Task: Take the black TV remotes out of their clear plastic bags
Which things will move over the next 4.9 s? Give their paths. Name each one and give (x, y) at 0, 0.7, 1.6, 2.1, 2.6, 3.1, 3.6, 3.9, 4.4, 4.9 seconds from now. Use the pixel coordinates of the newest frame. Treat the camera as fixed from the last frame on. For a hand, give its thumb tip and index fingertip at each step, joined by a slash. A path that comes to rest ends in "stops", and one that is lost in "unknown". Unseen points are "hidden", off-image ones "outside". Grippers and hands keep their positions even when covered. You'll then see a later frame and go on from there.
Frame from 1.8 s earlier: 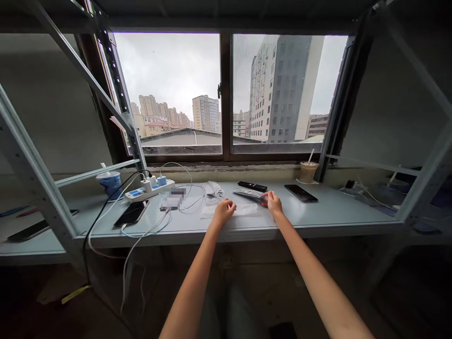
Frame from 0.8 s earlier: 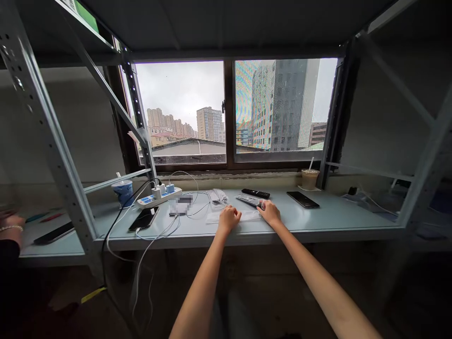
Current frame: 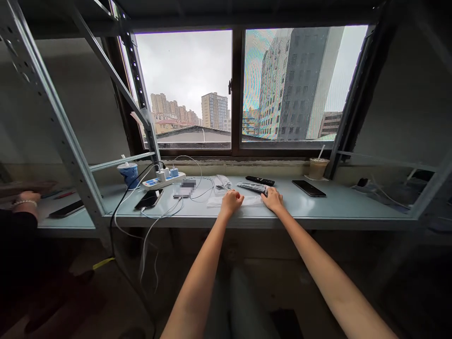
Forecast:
black TV remote: (252, 187) (252, 190) (253, 189) (259, 186) (263, 180) (245, 190) (239, 191) (240, 192) (237, 196) (237, 197)
clear plastic bag: (254, 187) (254, 190) (254, 189) (260, 186) (264, 180) (248, 189) (242, 190) (243, 191) (240, 195) (241, 197)
left hand: (240, 196)/(240, 202) (241, 197)/(241, 202) (241, 197)/(241, 202) (241, 197)/(241, 202) (244, 196)/(241, 185) (234, 194)/(236, 191) (225, 196)/(226, 187) (234, 194)/(232, 188) (239, 197)/(239, 192) (250, 201)/(244, 194)
right hand: (262, 194)/(264, 190) (260, 193)/(262, 193) (258, 195)/(259, 194) (272, 184)/(270, 186) (283, 185)/(282, 186) (275, 187)/(269, 188) (262, 191)/(262, 191) (260, 192)/(259, 190) (256, 192)/(256, 193) (257, 193)/(256, 194)

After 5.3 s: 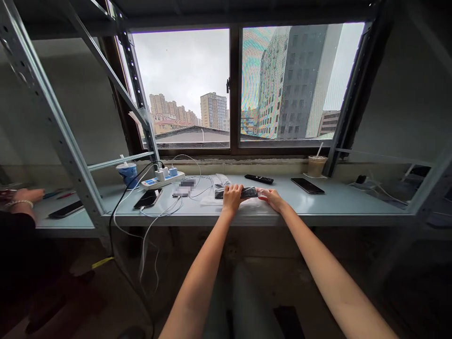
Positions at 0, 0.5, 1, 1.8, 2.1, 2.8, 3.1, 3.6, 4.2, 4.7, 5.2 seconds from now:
left hand: (248, 196)/(243, 191) (247, 195)/(242, 191) (244, 194)/(238, 190) (242, 196)/(241, 189) (240, 196)/(240, 189) (238, 195)/(236, 189) (232, 194)/(232, 189) (236, 192)/(241, 187) (245, 196)/(244, 187) stops

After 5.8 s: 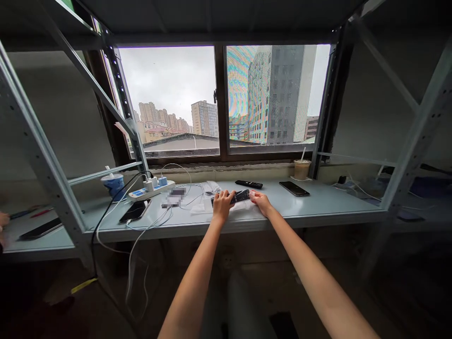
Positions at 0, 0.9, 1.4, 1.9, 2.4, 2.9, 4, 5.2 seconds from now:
black TV remote: (232, 198) (233, 198) (232, 197) (235, 196) (236, 196) (233, 196) (233, 196) (265, 193)
left hand: (232, 203)/(235, 193) (232, 203)/(233, 194) (232, 203)/(234, 192) (233, 203)/(234, 192) (232, 203)/(234, 193) (230, 203)/(229, 195) (224, 201)/(224, 195) (219, 194)/(218, 188)
right hand: (247, 194)/(247, 194) (247, 192)/(247, 194) (247, 192)/(247, 196) (250, 190)/(248, 193) (253, 188)/(251, 193) (251, 189)/(251, 194) (250, 192)/(249, 193) (272, 192)/(275, 187)

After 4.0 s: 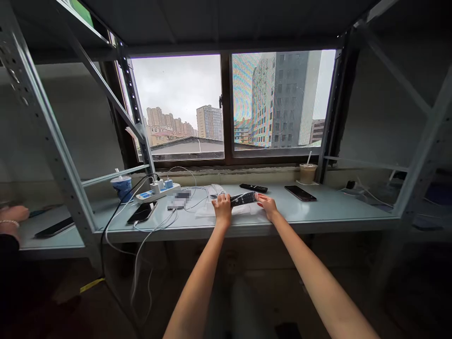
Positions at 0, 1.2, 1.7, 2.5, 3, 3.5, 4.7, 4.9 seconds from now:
black TV remote: (238, 200) (270, 197) (263, 196) (248, 190) stops
clear plastic bag: (236, 200) (235, 196) (238, 202) (232, 207) (233, 195) (228, 200) (224, 204) (222, 201)
left hand: (229, 204)/(229, 198) (223, 197)/(222, 191) (225, 201)/(230, 201) (224, 213)/(230, 199) (222, 200)/(227, 202) unknown
right hand: (254, 195)/(254, 197) (277, 196)/(280, 191) (262, 198)/(264, 191) (248, 191)/(248, 190) (224, 186)/(223, 195) (234, 199)/(228, 200) (231, 196)/(229, 197) (229, 194)/(230, 197)

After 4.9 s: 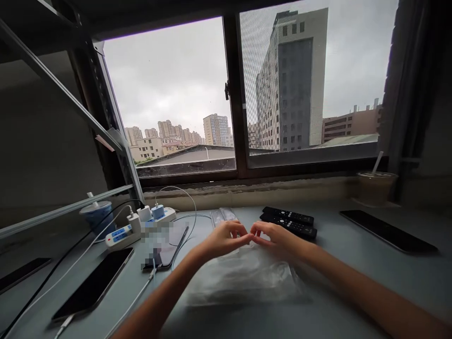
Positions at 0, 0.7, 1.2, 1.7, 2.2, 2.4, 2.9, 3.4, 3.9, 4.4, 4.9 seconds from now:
clear plastic bag: (244, 266) (250, 272) (262, 286) (248, 277) stops
black TV remote: (228, 217) (228, 217) (228, 217) (228, 217) (228, 217) (228, 217) (228, 217) (246, 225) (246, 226) (246, 224) (252, 220)
clear plastic bag: (229, 218) (229, 218) (229, 218) (229, 218) (229, 218) (229, 218) (229, 218) (248, 226) (248, 227) (248, 226) (255, 220)
left hand: (255, 240)/(250, 249) (259, 254)/(257, 260) (268, 280)/(259, 268) (248, 253)/(243, 264) (247, 241)/(243, 237) (243, 242)/(237, 242) (255, 238)/(253, 245) (249, 235)/(251, 241) (243, 233)/(246, 239) (243, 234)/(246, 239) (241, 230)/(243, 233)
right hand: (254, 240)/(254, 243) (265, 256)/(266, 259) (279, 287)/(271, 271) (257, 265)/(260, 261) (254, 246)/(251, 246) (254, 248)/(252, 247) (253, 241)/(249, 246) (261, 229)/(262, 237) (256, 242)/(256, 236) (255, 239)/(254, 238) (261, 218)/(256, 221)

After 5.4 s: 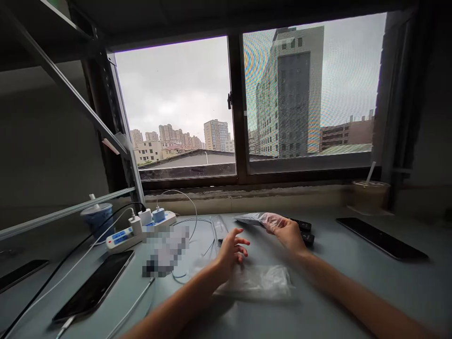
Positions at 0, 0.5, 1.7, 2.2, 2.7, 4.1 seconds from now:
black TV remote: (258, 221) (264, 212) (241, 231) (242, 231) (244, 228) (285, 214)
clear plastic bag: (263, 220) (267, 210) (248, 229) (250, 229) (252, 226) (261, 229)
left hand: (240, 231)/(244, 232) (241, 224)/(237, 222) (226, 236)/(233, 230) (244, 240)/(234, 230) (241, 238)/(237, 225) (232, 237)/(238, 223)
right hand: (263, 221)/(263, 220) (283, 200)/(284, 199) (271, 225)/(266, 229) (266, 222)/(265, 229) (269, 221)/(264, 225) (294, 197)/(290, 204)

